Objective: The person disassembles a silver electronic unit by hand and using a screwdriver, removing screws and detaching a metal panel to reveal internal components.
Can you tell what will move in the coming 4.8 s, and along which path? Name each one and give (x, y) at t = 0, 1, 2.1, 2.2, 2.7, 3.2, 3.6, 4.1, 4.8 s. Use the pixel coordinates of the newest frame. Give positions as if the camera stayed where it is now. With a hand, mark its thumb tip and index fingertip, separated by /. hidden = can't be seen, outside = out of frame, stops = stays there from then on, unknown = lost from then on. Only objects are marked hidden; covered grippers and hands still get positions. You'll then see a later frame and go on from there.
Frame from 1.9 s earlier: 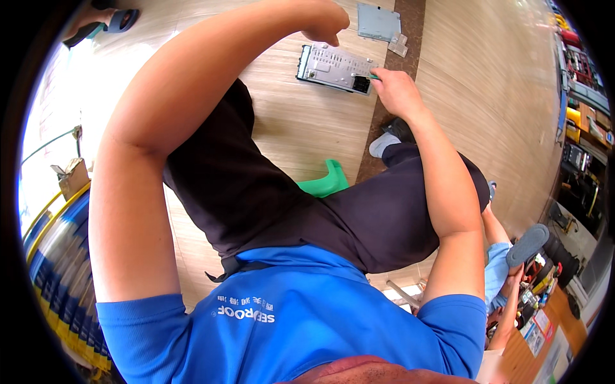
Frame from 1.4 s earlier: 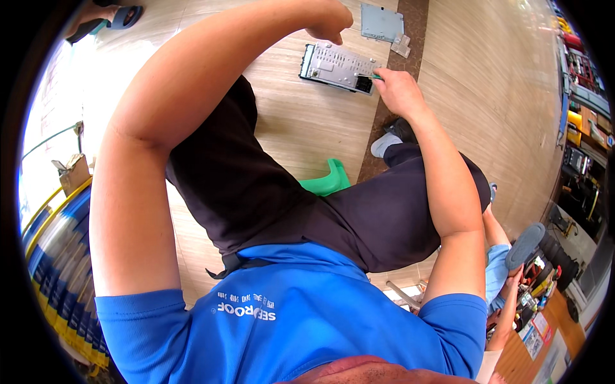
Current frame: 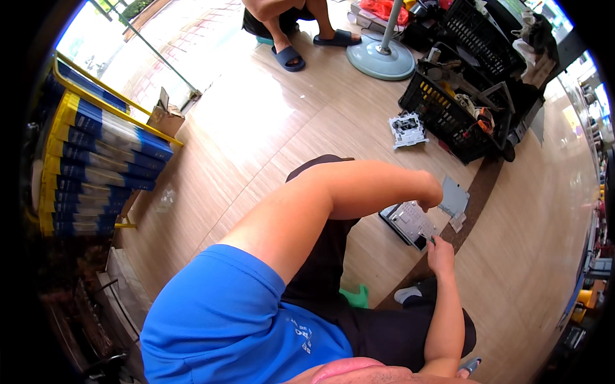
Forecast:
left hand: (422, 213)/(423, 203) (422, 212)/(424, 204) (419, 215)/(419, 205) (419, 215)/(419, 205) (421, 216)/(421, 206) (420, 215)/(421, 204) (413, 213)/(413, 203) (414, 224)/(427, 218) (417, 230)/(419, 230)

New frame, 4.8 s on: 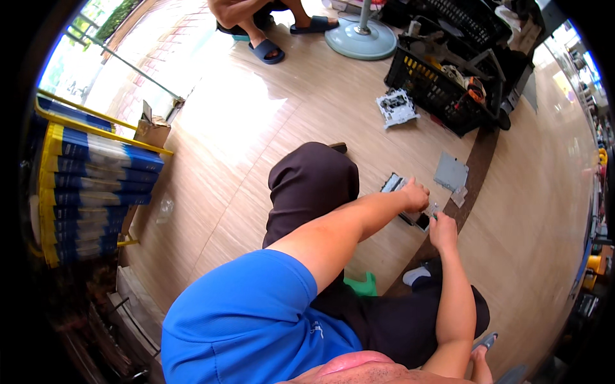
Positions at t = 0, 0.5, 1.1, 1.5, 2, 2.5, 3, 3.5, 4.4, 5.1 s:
silver electronic unit: (410, 202) (410, 199) (416, 209) (407, 198) (405, 199) (395, 188) (414, 201) (415, 204) (410, 201) (406, 198)
left hand: (418, 209)/(420, 208) (411, 206)/(417, 207) (419, 205)/(420, 206) (420, 210)/(422, 211) (420, 211)/(422, 211) (414, 202)/(418, 200) (413, 201)/(421, 193) (415, 207)/(421, 201) (417, 208)/(423, 200) (422, 211)/(425, 205)
right hand: (431, 219)/(433, 217) (431, 215)/(434, 217) (430, 215)/(433, 217) (430, 216)/(434, 216) (433, 218)/(432, 219) (424, 216)/(424, 217) (422, 212)/(422, 210) (425, 215)/(426, 212) (428, 219)/(429, 212) (430, 214)/(431, 207)

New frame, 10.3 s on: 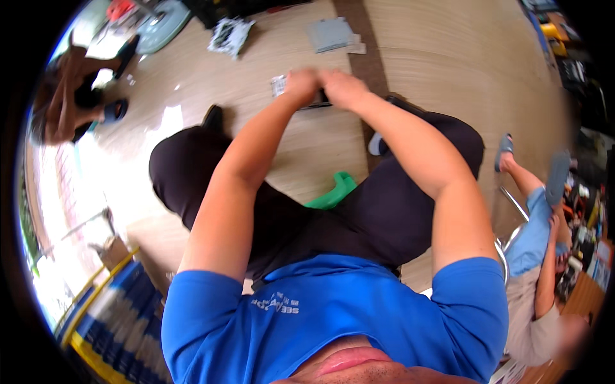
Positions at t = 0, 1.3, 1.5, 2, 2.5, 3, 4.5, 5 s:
left hand: (313, 91)/(315, 80) (302, 89)/(307, 78) (307, 91)/(312, 80) (321, 94)/(323, 80) (325, 92)/(326, 79) (324, 92)/(326, 79) (325, 91)/(327, 79) (316, 89)/(318, 83)
right hand: (325, 87)/(322, 83) (310, 87)/(310, 83) (311, 89)/(311, 84) (327, 88)/(316, 80) (334, 88)/(324, 80) (331, 89)/(322, 80) (334, 89)/(322, 78) (333, 85)/(330, 84)

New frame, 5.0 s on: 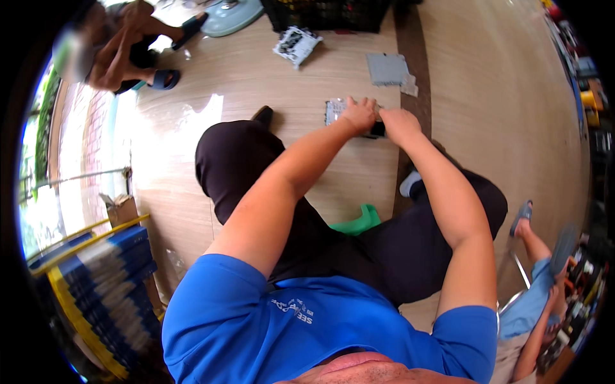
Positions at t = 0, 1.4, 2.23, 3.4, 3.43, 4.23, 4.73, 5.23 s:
green-handled screwdriver: hidden (435, 50) (425, 46) (409, 86) (405, 88) (391, 76) (405, 88) (444, 99)
left hand: (370, 118)/(373, 112) (419, 41)/(418, 48) (401, 43)/(397, 44) (321, 66)/(323, 67) (319, 67)/(321, 68) (329, 88)/(335, 81) (331, 95)/(335, 81) (353, 71)/(354, 71)
right hand: (389, 119)/(385, 117) (425, 41)/(417, 43) (407, 37)/(407, 40) (405, 98)/(406, 96) (402, 98)/(403, 96) (389, 81)/(389, 78) (399, 92)/(401, 90) (435, 104)/(439, 105)

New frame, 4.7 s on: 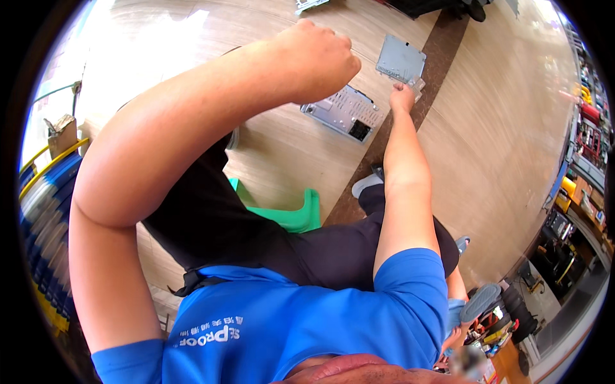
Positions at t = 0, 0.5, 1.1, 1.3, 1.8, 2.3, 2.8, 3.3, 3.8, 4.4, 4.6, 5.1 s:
green-handled screwdriver: (404, 85) (440, 127) (452, 271) (441, 283) (424, 162) (404, 140) (401, 140) (398, 130) (398, 125) (392, 128) (391, 126) (393, 120)
left hand: (317, 85)/(333, 68) (369, 85)/(369, 80) (408, 102)/(404, 90) (409, 103)/(406, 91) (376, 94)/(377, 79) (277, 123)/(284, 109) (269, 135)/(276, 127) (270, 138)/(277, 125) (276, 135)/(283, 124) (277, 138)/(281, 126) (277, 136)/(284, 125) (277, 130)/(287, 120)
right hand: (395, 86)/(397, 85) (428, 126)/(431, 128) (441, 267)/(447, 255) (428, 280)/(438, 268) (413, 176)/(417, 165) (399, 141)/(402, 132) (403, 144)/(403, 136) (397, 132)/(399, 127) (395, 128)/(398, 124) (389, 130)/(395, 130) (388, 129)/(393, 129) (390, 125)/(395, 127)

